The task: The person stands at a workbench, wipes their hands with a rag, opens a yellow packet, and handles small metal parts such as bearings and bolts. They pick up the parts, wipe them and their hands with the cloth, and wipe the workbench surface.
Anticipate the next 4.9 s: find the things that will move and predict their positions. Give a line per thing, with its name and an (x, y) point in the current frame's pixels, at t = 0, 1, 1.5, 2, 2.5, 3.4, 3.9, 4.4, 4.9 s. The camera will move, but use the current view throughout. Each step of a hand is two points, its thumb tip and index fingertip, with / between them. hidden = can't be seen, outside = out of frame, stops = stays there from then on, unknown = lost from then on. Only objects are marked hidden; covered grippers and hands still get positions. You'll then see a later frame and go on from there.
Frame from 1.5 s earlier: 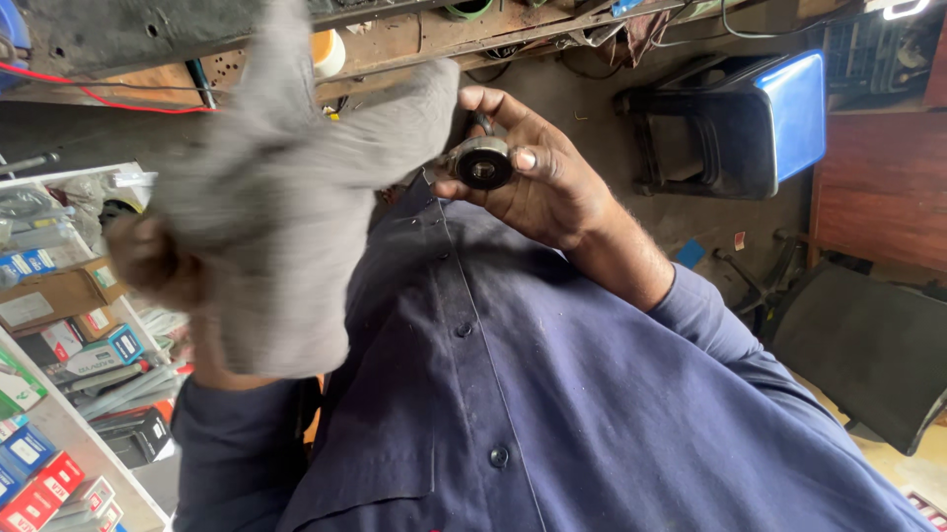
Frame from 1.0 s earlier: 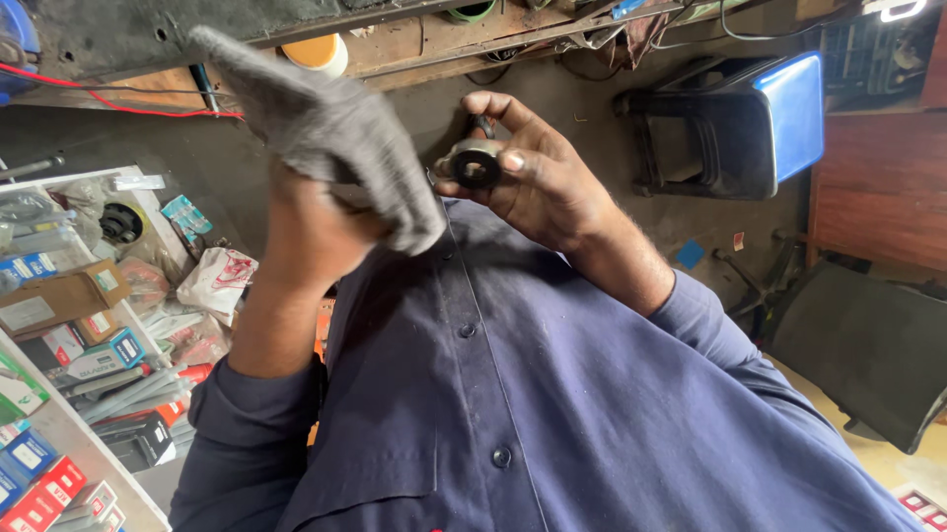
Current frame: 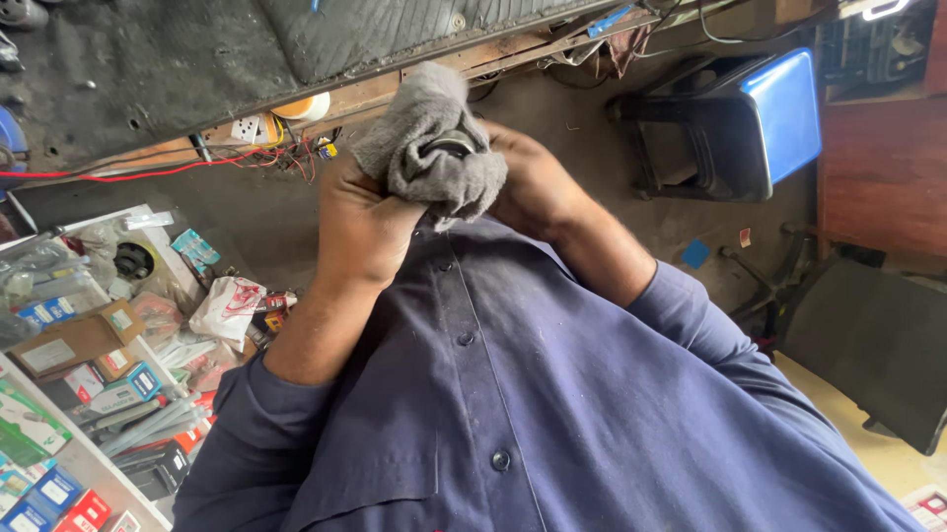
grey cloth rag: (432, 145) outside outside outside outside outside outside outside outside
larger steel ball bearing: (447, 148) hidden hidden hidden hidden hidden hidden outside (99, 18)
left hand: (444, 174)/(437, 137) outside outside outside outside outside outside outside (105, 16)/outside
right hand: (477, 141)/(443, 128) outside outside outside outside outside outside outside outside

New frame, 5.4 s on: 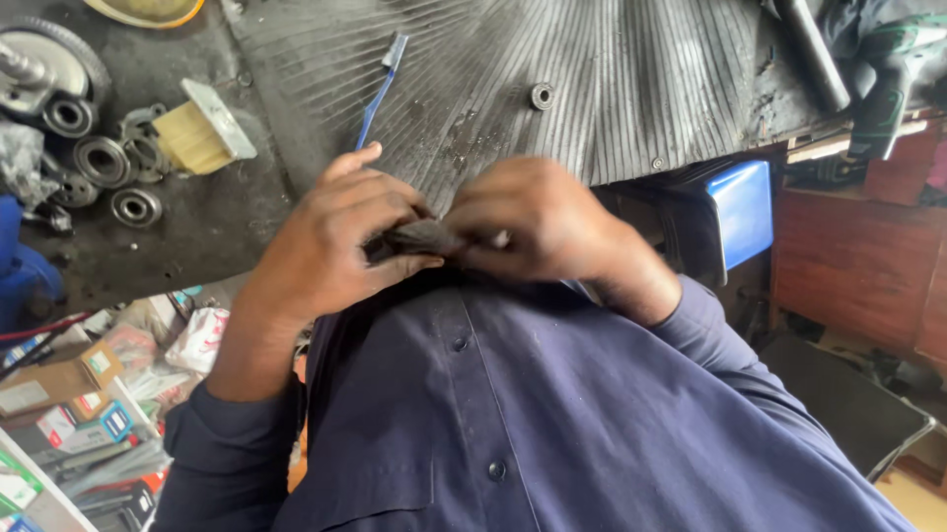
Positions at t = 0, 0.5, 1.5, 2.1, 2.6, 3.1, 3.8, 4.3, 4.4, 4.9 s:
grey cloth rag: (423, 238) (355, 250) (529, 136) (577, 134) (566, 139) (558, 151) (564, 141) (560, 137) (575, 141) (573, 131)
left hand: (430, 269)/(410, 224) (318, 230)/(339, 202) (511, 127)/(527, 106) (569, 138)/(562, 103) (575, 137)/(575, 112) (538, 141)/(546, 117) (562, 137)/(557, 108) (557, 149)/(556, 114) (570, 154)/(570, 119) (560, 152)/(554, 115)
right hand: (459, 250)/(461, 225) (535, 119)/(549, 83) (577, 152)/(547, 117) (647, 89)/(621, 97) (601, 130)/(596, 104) (591, 144)/(588, 124) (594, 126)/(577, 93) (577, 130)/(569, 120) (582, 116)/(574, 112) (575, 105)/(578, 100)

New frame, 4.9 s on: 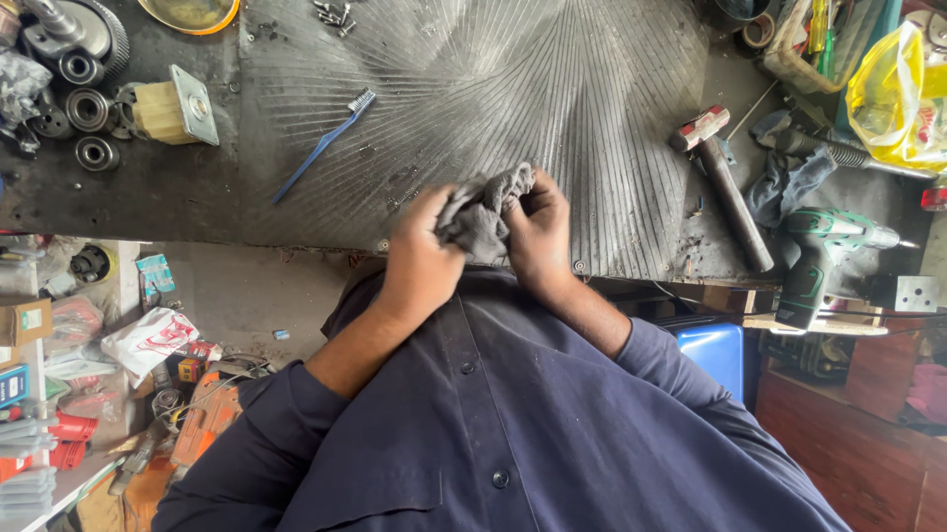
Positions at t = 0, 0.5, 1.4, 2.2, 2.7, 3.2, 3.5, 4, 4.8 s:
grey cloth rag: (482, 211) (456, 213) (438, 199) (406, 206) (321, 236) (400, 189) (360, 158) (388, 202) (465, 224)
small steel ball bearing: hidden hidden hidden hidden (311, 208) (176, 191) (104, 182) (113, 137) (113, 137)
left hand: (465, 225)/(463, 190) (445, 214)/(443, 197) (430, 199)/(429, 174) (330, 183)/(351, 139) (298, 209)/(307, 192) (164, 207)/(158, 203) (95, 186)/(89, 184) (177, 180)/(168, 161) (293, 160)/(276, 144)
right hand: (491, 192)/(495, 188) (473, 220)/(464, 186) (458, 210)/(445, 156) (434, 220)/(430, 187) (331, 235)/(325, 212) (421, 194)/(433, 173) (368, 173)/(401, 170) (399, 195)/(406, 176) (528, 199)/(515, 208)

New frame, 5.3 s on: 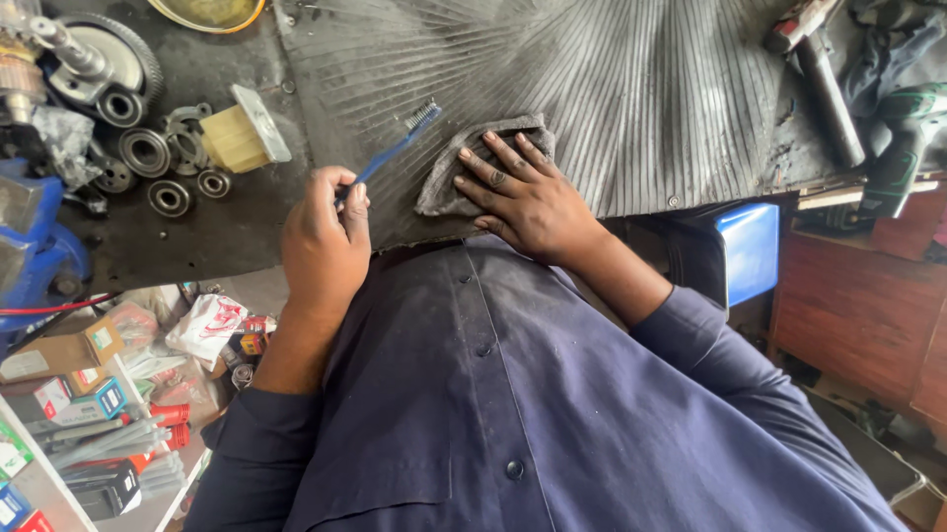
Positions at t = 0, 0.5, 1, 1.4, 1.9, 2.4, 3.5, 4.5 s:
grey cloth rag: (476, 160) (460, 141) (479, 137) (473, 180) (566, 122) (543, 175) (466, 112) (500, 140)
blue toothbrush: (380, 160) (364, 164) (443, 161) (449, 210) (284, 37) (299, 16) stops
left hand: (362, 186)/(352, 182) (356, 196)/(344, 190) (425, 205)/(424, 174) (427, 236)/(435, 208) (325, 91)/(307, 63) (423, 80)/(403, 32) (477, 160)/(460, 111) (521, 188)/(506, 164)
right hand: (473, 225)/(453, 177) (478, 181)/(448, 147) (511, 158)/(488, 119) (505, 171)/(495, 159) (611, 120)/(611, 101) (564, 203)/(569, 167) (601, 204)/(610, 192) (811, 87)/(841, 51)

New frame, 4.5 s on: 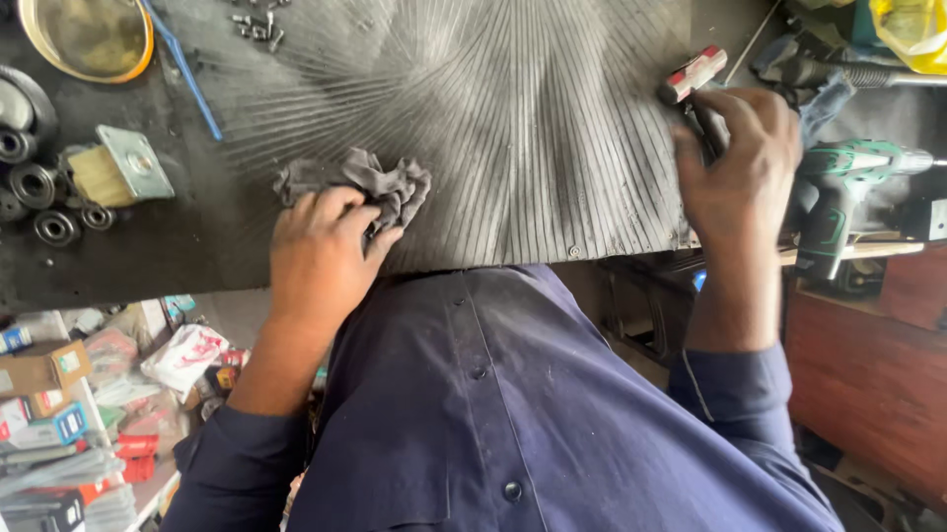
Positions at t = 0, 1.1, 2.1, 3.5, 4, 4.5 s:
grey cloth rag: (363, 186) (342, 167) (304, 187) (213, 301) (141, 347) (180, 337)
left hand: (389, 234)/(368, 209) (330, 197)/(324, 180) (355, 234)/(294, 191) (231, 320)/(215, 265) (185, 379)/(141, 280) (117, 330)/(105, 306)
right hand: (675, 141)/(694, 107) (397, 408)/(379, 386) (444, 192)/(448, 158) (208, 304)/(222, 289) (123, 350)/(171, 327) (240, 330)/(271, 316)

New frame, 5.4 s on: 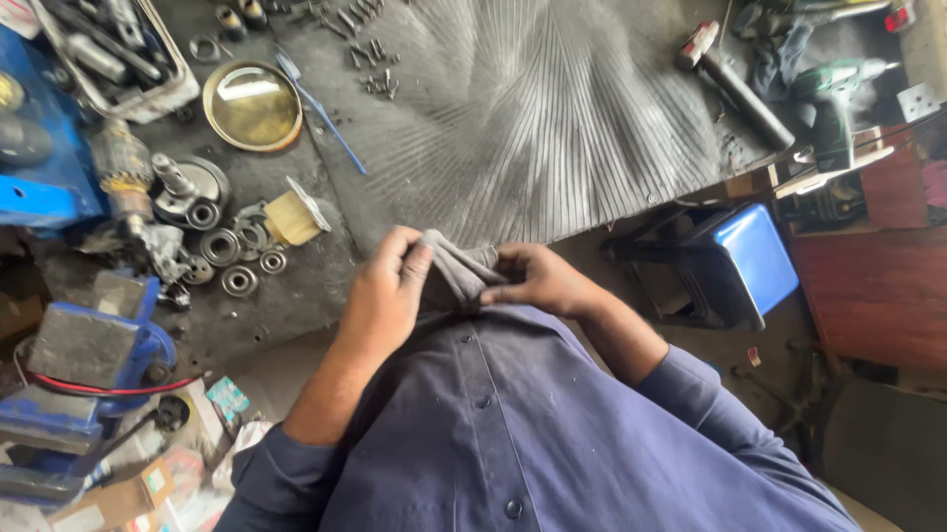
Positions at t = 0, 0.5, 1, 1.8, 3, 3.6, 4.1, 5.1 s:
grey cloth rag: (462, 272) (488, 265) (470, 204) (532, 116) (455, 218) (529, 142) (502, 177) (554, 196)
left hand: (430, 249)/(421, 241) (450, 289)/(442, 270) (481, 246)/(476, 207) (570, 154)/(577, 96) (478, 247)/(435, 216) (514, 151)/(512, 118) (499, 153)/(494, 140) (528, 246)/(525, 190)
right hand: (482, 298)/(475, 272) (559, 283)/(555, 270) (581, 202)/(587, 173) (654, 179)/(658, 159) (597, 189)/(586, 141) (564, 220)/(536, 178) (536, 227)/(523, 211) (602, 151)/(512, 141)

